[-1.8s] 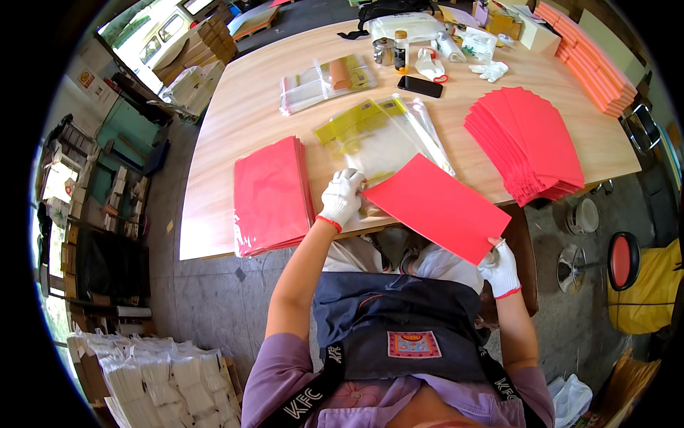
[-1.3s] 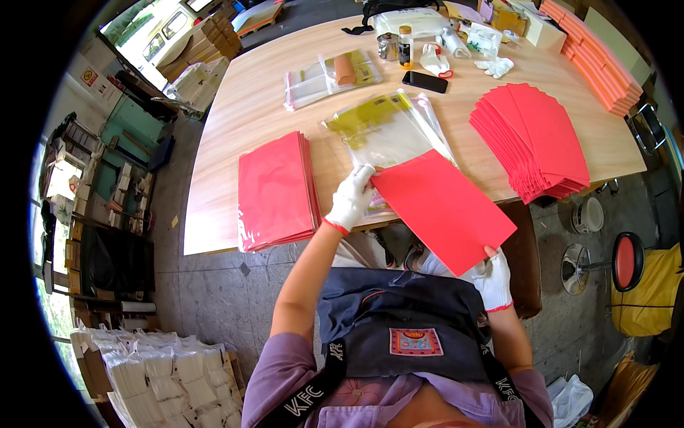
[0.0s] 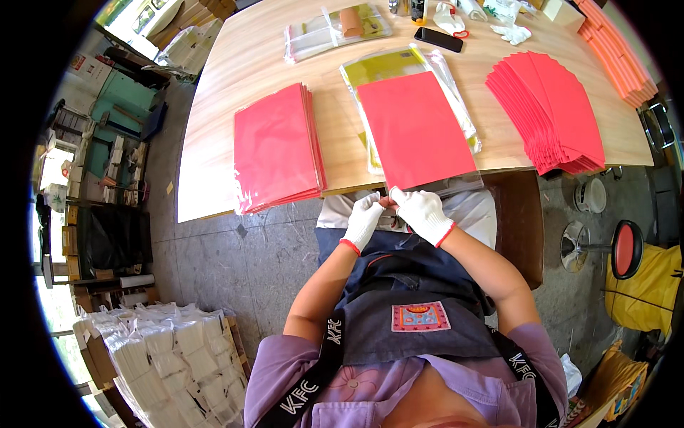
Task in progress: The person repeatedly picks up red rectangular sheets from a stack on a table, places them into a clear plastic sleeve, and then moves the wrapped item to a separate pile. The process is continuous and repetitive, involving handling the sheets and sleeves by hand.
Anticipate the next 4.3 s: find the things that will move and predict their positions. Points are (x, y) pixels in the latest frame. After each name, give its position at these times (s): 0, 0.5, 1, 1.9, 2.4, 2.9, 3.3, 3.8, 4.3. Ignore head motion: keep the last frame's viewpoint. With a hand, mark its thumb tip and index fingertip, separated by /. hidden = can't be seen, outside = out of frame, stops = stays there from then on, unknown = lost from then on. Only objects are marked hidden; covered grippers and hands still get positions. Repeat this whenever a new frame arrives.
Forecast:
red rectangular sheet: (415, 129) (412, 137) (408, 142) (269, 145) (276, 146) stops
red rectangular sheet: (564, 105) (564, 105) (564, 105) (564, 105) (564, 105) (567, 107) (556, 98) (465, 177) (459, 175)
clear plastic sleeve: (409, 122) (408, 127) (405, 135) (269, 145) (276, 146) stops
thin adhesive backing strip: (427, 190) (518, 235) hidden hidden hidden hidden hidden hidden hidden
left hand: (384, 198)/(387, 200) (374, 206)/(373, 206) (375, 201)/(372, 200) (242, 205)/(234, 191) (244, 216)/(238, 206) (319, 197)/(322, 188) (389, 152)/(385, 142) (372, 138)/(377, 132) (371, 133)/(382, 129)
right hand: (397, 204)/(402, 199) (520, 261)/(525, 254) (454, 195)/(462, 187) (312, 171)/(324, 183) (568, 165)/(564, 159) (599, 147)/(597, 151) (586, 140)/(586, 133) (514, 210)/(508, 202) (503, 216)/(496, 206)

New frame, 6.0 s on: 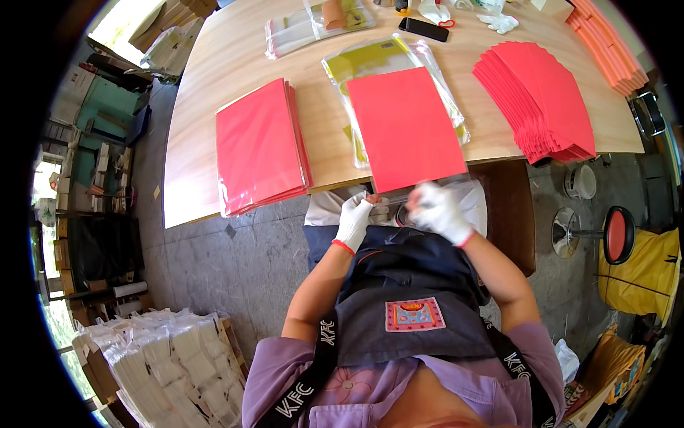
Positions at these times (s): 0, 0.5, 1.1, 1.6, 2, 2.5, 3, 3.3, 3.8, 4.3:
red rectangular sheet: (405, 128) (406, 130) (407, 124) (409, 122) (406, 123) (403, 128) (398, 136) (365, 137) (261, 142) (261, 142)
clear plastic sleeve: (404, 128) (405, 130) (406, 126) (408, 123) (406, 125) (403, 129) (398, 136) (365, 137) (261, 142) (261, 142)
thin adhesive backing strip: hidden hidden (426, 190) (425, 182) (522, 185) hidden hidden hidden hidden hidden
left hand: (374, 196)/(379, 201) (373, 196)/(377, 202) (371, 183)/(375, 190) (376, 184)/(382, 187) (371, 190)/(372, 196) (368, 199)/(369, 193) (362, 190)/(353, 185) (332, 183)/(327, 163) (229, 202)/(216, 191) (249, 211)/(239, 201)
right hand: (421, 198)/(424, 197) (392, 210)/(396, 201) (478, 192)/(473, 188) (386, 193)/(392, 189) (556, 203)/(558, 207) (466, 201)/(466, 176) (466, 166)/(465, 175) (427, 184)/(421, 183) (314, 162)/(321, 173) (584, 158)/(576, 156)

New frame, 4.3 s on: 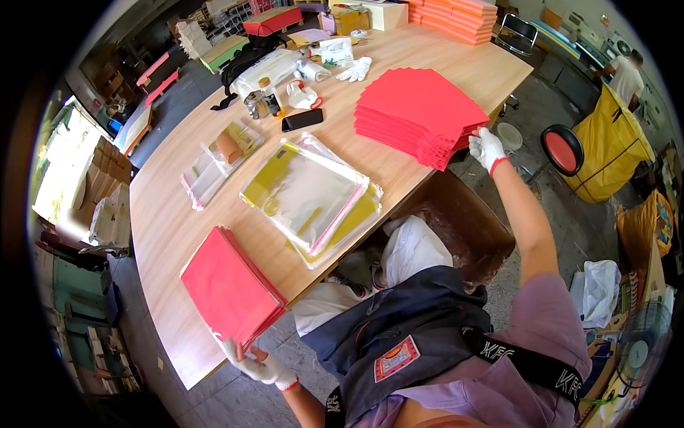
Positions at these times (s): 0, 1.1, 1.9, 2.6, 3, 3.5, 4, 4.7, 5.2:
red rectangular sheet: (436, 102) (394, 236) (377, 224) (338, 217) (322, 213) (323, 214) (322, 219) (320, 233) (223, 290)
clear plastic sleeve: (305, 195) (302, 193) (299, 194) (319, 207) (319, 214) (323, 214) (322, 220) (320, 233) (223, 290)
thin adhesive backing strip: hidden hidden hidden hidden (365, 248) (355, 266) hidden hidden hidden
left hand: (248, 348)/(235, 343) (302, 237)/(298, 229) (305, 243)/(305, 227) (368, 263)/(369, 259) (340, 279)/(342, 278) (336, 281)/(341, 282) (336, 286)/(334, 284) (316, 286)/(305, 275) (228, 348)/(218, 340)
right hand: (479, 127)/(472, 131) (449, 206)/(446, 213) (434, 226)/(424, 223) (392, 236)/(385, 236) (360, 271)/(356, 270) (371, 252)/(370, 249) (434, 233)/(434, 221) (381, 231)/(385, 238) (268, 295)/(283, 296)

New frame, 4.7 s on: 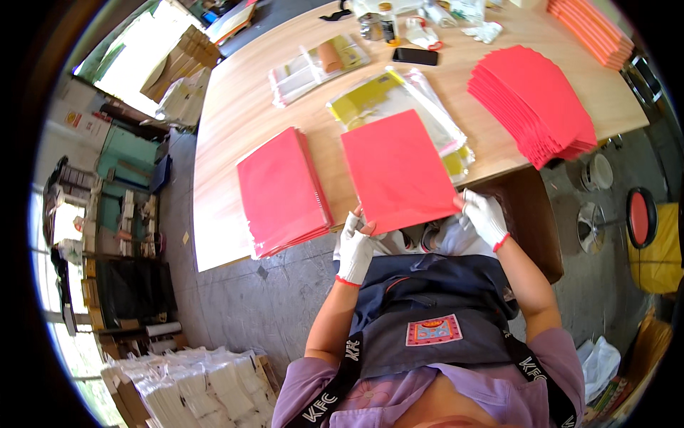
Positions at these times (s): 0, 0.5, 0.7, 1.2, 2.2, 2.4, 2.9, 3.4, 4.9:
red rectangular sheet: (399, 171) (277, 188) stops
red rectangular sheet: (544, 94) (544, 94) (544, 94) (544, 94) (548, 97) (546, 94) (505, 126) (462, 183) (404, 152)
clear plastic sleeve: (399, 171) (277, 188) stops
clear plastic sleeve: (393, 112) (393, 112) (393, 112) (393, 112) (399, 124) (398, 125) (392, 124) (394, 123) (401, 150)
left hand: (371, 221)/(365, 205) (258, 245)/(251, 234) (253, 250)/(234, 240) (322, 225)/(320, 215) (380, 173)/(378, 162) (379, 169)/(375, 162) (375, 172)/(373, 167) (375, 162)/(383, 159) (386, 224)/(392, 223)
right hand: (457, 198)/(457, 205) (320, 210)/(335, 216) (354, 196)/(353, 205) (574, 143)/(570, 149) (565, 136)/(563, 148) (575, 125)/(568, 134) (559, 154)/(551, 146) (508, 216)/(503, 208) (397, 225)/(404, 221)

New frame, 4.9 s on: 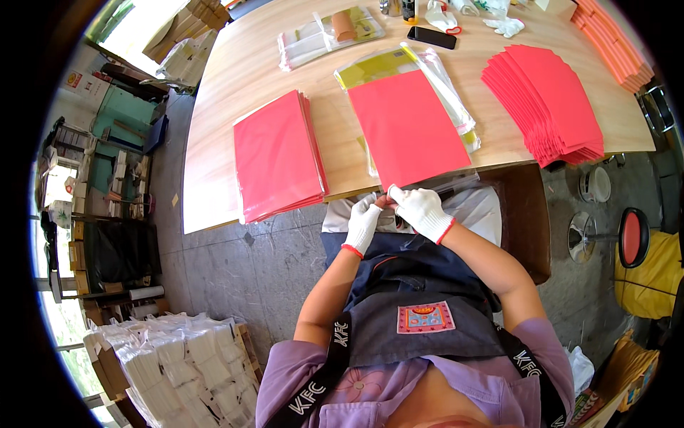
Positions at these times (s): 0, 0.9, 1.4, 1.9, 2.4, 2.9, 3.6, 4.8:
red rectangular sheet: (408, 128) (404, 133) (392, 149) (275, 152) stops
red rectangular sheet: (557, 94) (557, 94) (557, 94) (557, 94) (557, 94) (557, 83) (471, 171) (405, 129)
clear plastic sleeve: (406, 126) (405, 134) (392, 149) (274, 152) stops
clear plastic sleeve: hidden hidden (404, 96) (404, 96) (404, 96) (409, 98) (402, 96) (403, 126)
left hand: (381, 200)/(387, 200) (378, 205)/(377, 201) (356, 200)/(350, 182) (241, 210)/(237, 201) (259, 224)/(244, 209) (404, 155)/(398, 143) (376, 137)/(380, 133) (407, 200)/(412, 198)
right hand: (392, 202)/(400, 199) (468, 195)/(466, 178) (453, 177)/(456, 193) (314, 177)/(326, 182) (567, 159)/(563, 153) (593, 120)/(588, 121) (519, 209)/(514, 200) (427, 199)/(418, 198)

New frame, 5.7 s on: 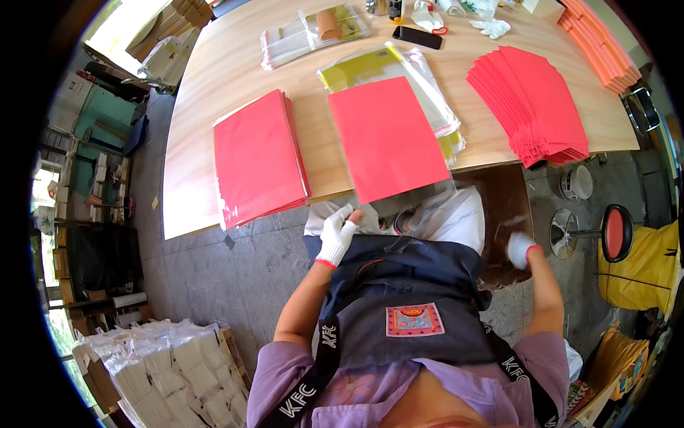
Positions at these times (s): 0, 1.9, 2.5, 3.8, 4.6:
red rectangular sheet: (387, 139) (258, 156) stops
red rectangular sheet: (541, 95) (541, 95) (545, 86) (445, 177) (383, 130)
clear plastic sleeve: (387, 139) (258, 156) stops
clear plastic sleeve: hidden (388, 101) (392, 100) (387, 102) (381, 129)
left hand: (359, 212)/(357, 216) (262, 203)/(256, 195) (384, 151)/(380, 141) (382, 151)/(366, 133) (380, 203)/(384, 202)
right hand: (524, 237)/(524, 233) (558, 150)/(545, 146) (579, 124)/(572, 120) (489, 223)/(480, 215) (398, 207)/(394, 203)

